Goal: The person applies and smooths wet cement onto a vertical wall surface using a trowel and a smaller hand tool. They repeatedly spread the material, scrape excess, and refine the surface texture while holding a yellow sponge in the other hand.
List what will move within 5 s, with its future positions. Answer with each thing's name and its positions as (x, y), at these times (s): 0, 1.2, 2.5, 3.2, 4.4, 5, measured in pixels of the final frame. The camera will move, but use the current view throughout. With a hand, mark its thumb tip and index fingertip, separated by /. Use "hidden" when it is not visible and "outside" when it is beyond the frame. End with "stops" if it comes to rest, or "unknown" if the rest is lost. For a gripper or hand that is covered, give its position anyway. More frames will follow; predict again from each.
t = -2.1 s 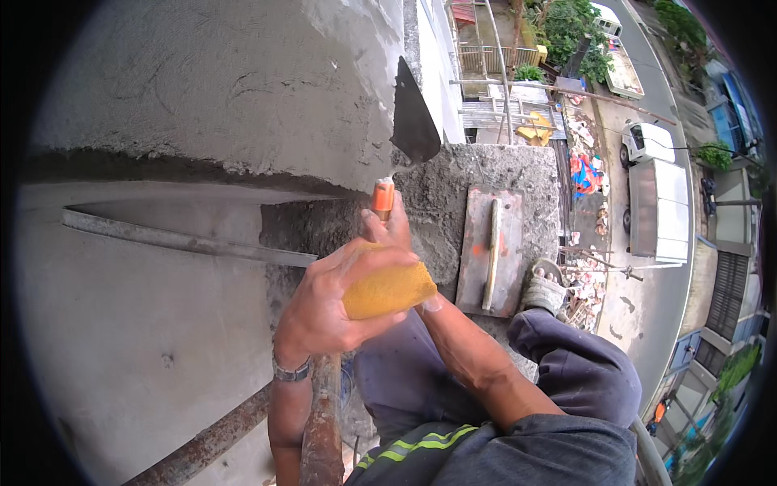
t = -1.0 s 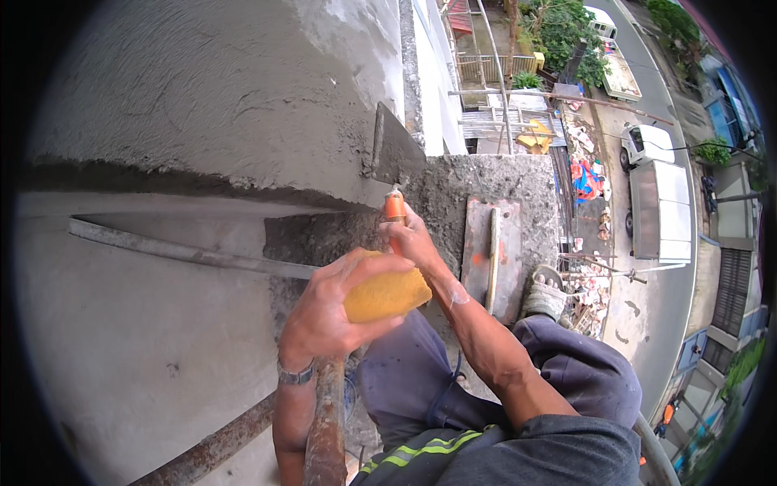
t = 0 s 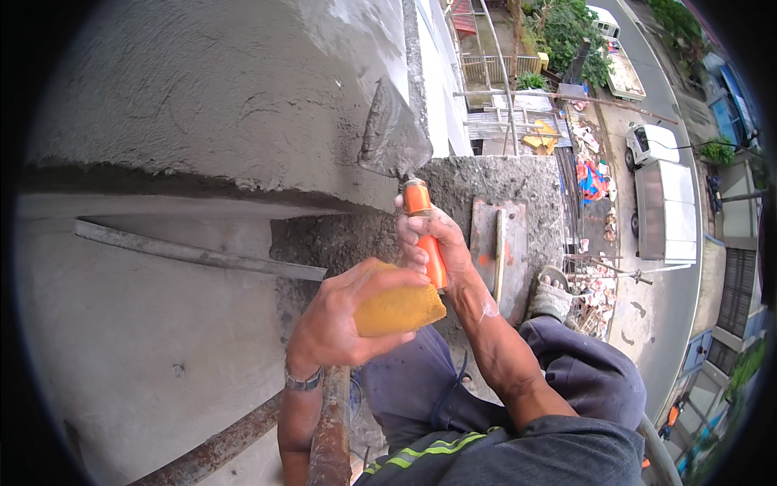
yellow sponge: (398, 309) (398, 317) (290, 278) (274, 283) (291, 274) (305, 264)
pointed trowel with orange handle: (408, 176) (349, 172) (436, 304) stops
rectangular plastering float: (499, 259) (499, 259) (499, 259) (453, 154) (367, 153) (357, 142)
left hand: (410, 335)/(422, 281) (412, 344)/(419, 289) (310, 297)/(264, 223) (299, 302)/(254, 236) (314, 294)/(277, 238) (329, 279)/(297, 226)
right hand: (416, 220)/(400, 201) (321, 213)/(333, 205) (437, 330)/(445, 318) (469, 144)/(472, 135) (374, 146)/(387, 117) (359, 137)/(376, 113)

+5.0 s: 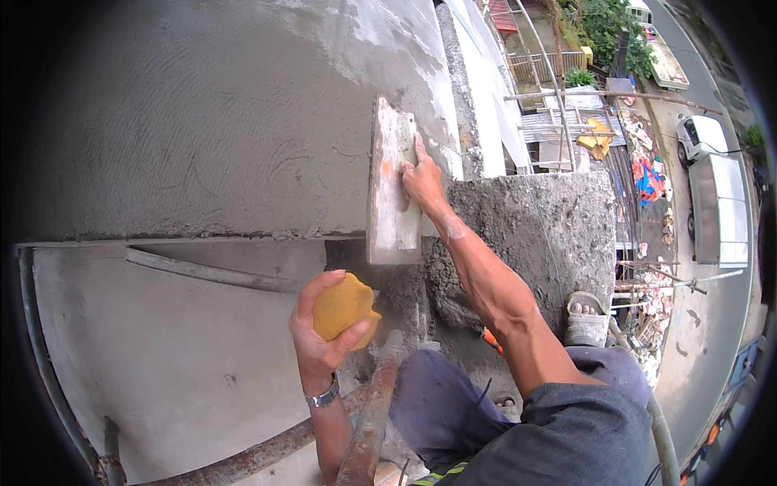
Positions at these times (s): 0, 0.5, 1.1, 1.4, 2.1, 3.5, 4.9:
yellow sponge: (344, 311) (344, 322) (354, 317) (362, 316) (371, 318) (391, 334) (384, 327)
rectangular plastering float: (395, 181) (377, 207) (376, 207) (399, 191) (406, 195) (329, 178) (308, 167)
left hand: (366, 325)/(336, 275) (370, 337)/(341, 288) (379, 338)/(353, 284) (385, 339)/(358, 283) (395, 336)/(374, 287) (416, 354)/(400, 302) (410, 345)/(390, 294)
right hand: (401, 167)/(417, 140) (391, 192)/(401, 154) (389, 197)/(398, 156) (409, 183)/(421, 148) (419, 180)/(432, 155) (374, 165)/(371, 123) (359, 142)/(364, 104)

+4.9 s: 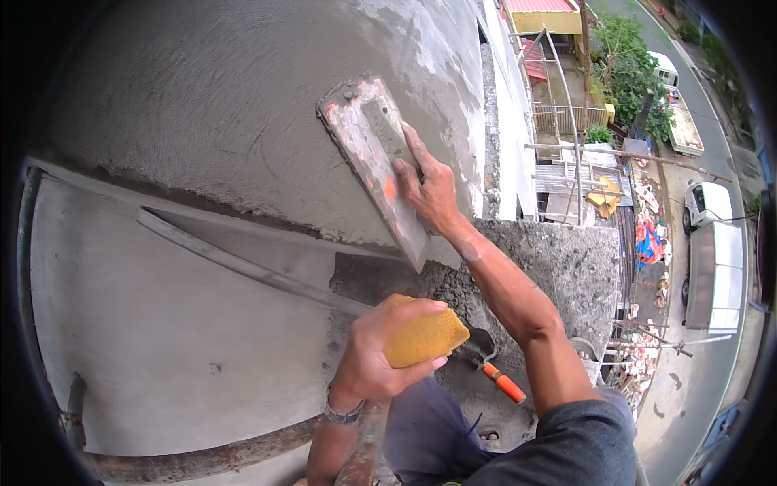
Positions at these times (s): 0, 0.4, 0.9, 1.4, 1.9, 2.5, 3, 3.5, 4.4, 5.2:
yellow sponge: (424, 337) (439, 337) (459, 342) (456, 359) (385, 327) (292, 338) (305, 327) (409, 330) (521, 397) (524, 344)
rectangular plastering float: (380, 164) (408, 177) (427, 173) (392, 191) (407, 206) (447, 154) (435, 127) (391, 204) (588, 249) (587, 246)
left hand: (442, 358)/(439, 304) (451, 360)/(453, 306) (468, 369)/(474, 314) (473, 387)/(486, 333) (411, 352)/(381, 292) (344, 367)/(271, 313) (340, 356)/(284, 297) (420, 348)/(414, 314) (527, 393)/(533, 371) (520, 356)/(521, 343)
right hand: (413, 155)/(426, 121) (423, 172)/(434, 136) (429, 170)/(436, 139) (416, 192)/(417, 163) (429, 211)/(428, 193) (453, 160)/(458, 147) (441, 135)/(446, 126) (417, 219)/(416, 197) (594, 241)/(597, 231) (595, 240)/(598, 232)

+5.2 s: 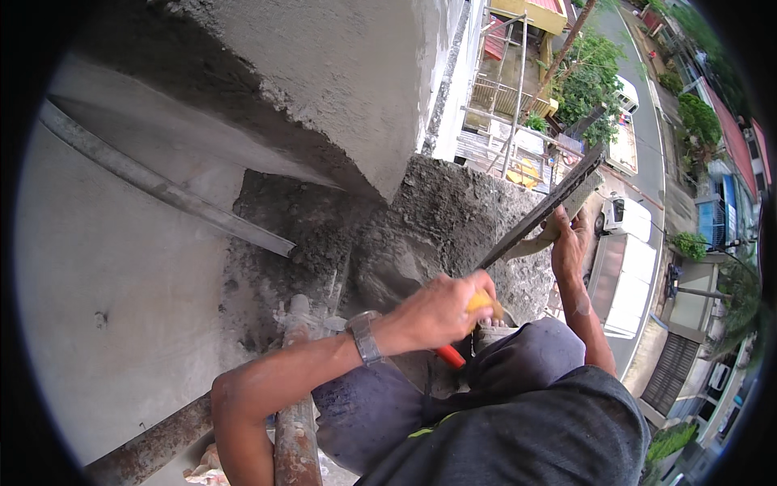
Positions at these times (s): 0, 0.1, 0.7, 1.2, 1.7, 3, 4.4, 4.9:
yellow sponge: (482, 305) (412, 221) (240, 260) (255, 241) (227, 248) (255, 263) (277, 261) (287, 253)
rectangular plastering float: (546, 209) (544, 210) (377, 57) (372, 123) (373, 114) (395, 76) (392, 77) (343, 103)
left hand: (477, 319)/(477, 303) (432, 233)/(424, 218) (313, 326)/(231, 199) (313, 301)/(240, 195) (288, 312)/(213, 205) (315, 332)/(242, 218) (338, 350)/(271, 223) (348, 343)/(285, 215)
right hand: (559, 205)/(560, 198) (560, 204)/(560, 196) (396, 64)/(409, 48) (389, 134)/(400, 113) (387, 129)/(397, 108) (399, 95)/(413, 80) (398, 106)/(403, 96) (367, 127)/(375, 112)

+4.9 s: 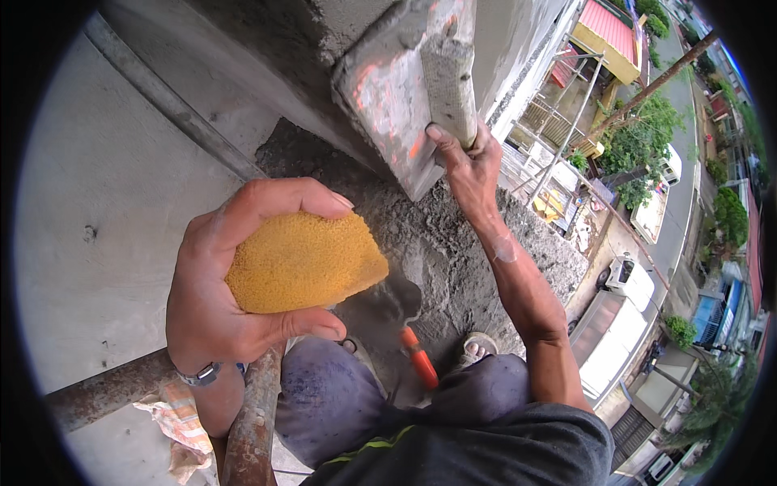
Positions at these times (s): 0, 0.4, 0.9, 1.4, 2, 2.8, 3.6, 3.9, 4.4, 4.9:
yellow sponge: (305, 261) (301, 261) (300, 295) (300, 266) (311, 270) (301, 279) (294, 281) (301, 273) (316, 306) (312, 291)
rectangular plastering float: (410, 87) (463, 111) (480, 71) (366, 70) (415, 122) (408, 103) (400, 76) (456, 108) (475, 71) (429, 141)
left hand: (346, 378)/(314, 212) (348, 352)/(315, 211) (344, 385)/(314, 237) (344, 357)/(310, 218) (359, 356)/(330, 217) (348, 367)/(320, 229) (345, 393)/(316, 234) (353, 393)/(328, 228) (357, 411)/(334, 254) (352, 390)/(337, 242)
right hand: (428, 123)/(441, 108) (458, 132)/(464, 122) (478, 72)/(483, 71) (415, 102)/(433, 79) (428, 151)/(438, 131) (424, 141)/(439, 122) (432, 112)/(449, 100) (457, 129)/(468, 120) (472, 92)/(482, 89) (435, 171)/(432, 161)

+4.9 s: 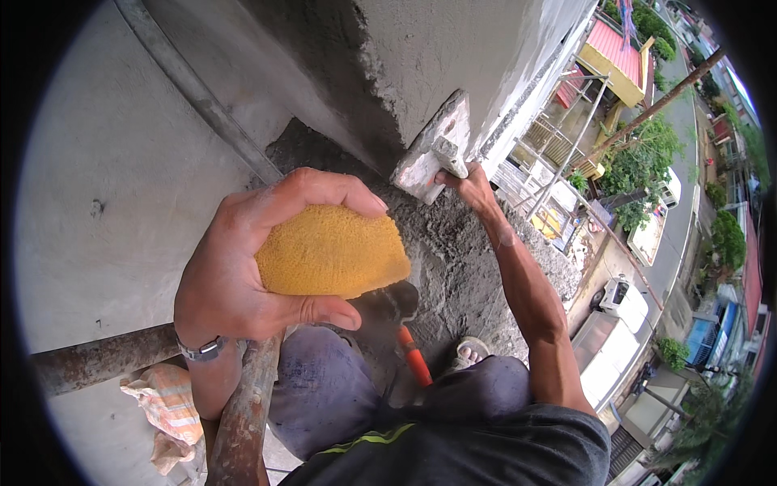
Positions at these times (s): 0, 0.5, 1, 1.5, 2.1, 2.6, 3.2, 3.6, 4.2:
yellow sponge: (333, 252) (305, 259) (294, 211) (284, 259) (328, 285) (310, 293) (348, 334) (353, 324) (380, 348)
rectangular plastering float: (435, 147) (461, 85) (435, 87) outside outside outside (468, 68) hidden hidden
left hand: (360, 351)/(360, 210) (340, 377)/(328, 209) (335, 289)/(319, 161) (328, 359)/(302, 206) (360, 354)/(366, 239) (348, 354)/(346, 246) (372, 387)/(403, 286) (376, 376)/(402, 282) (393, 400)/(432, 314)
right hand: (439, 176)/(436, 167) (450, 126)/(454, 128) (438, 127)/(443, 130) unknown

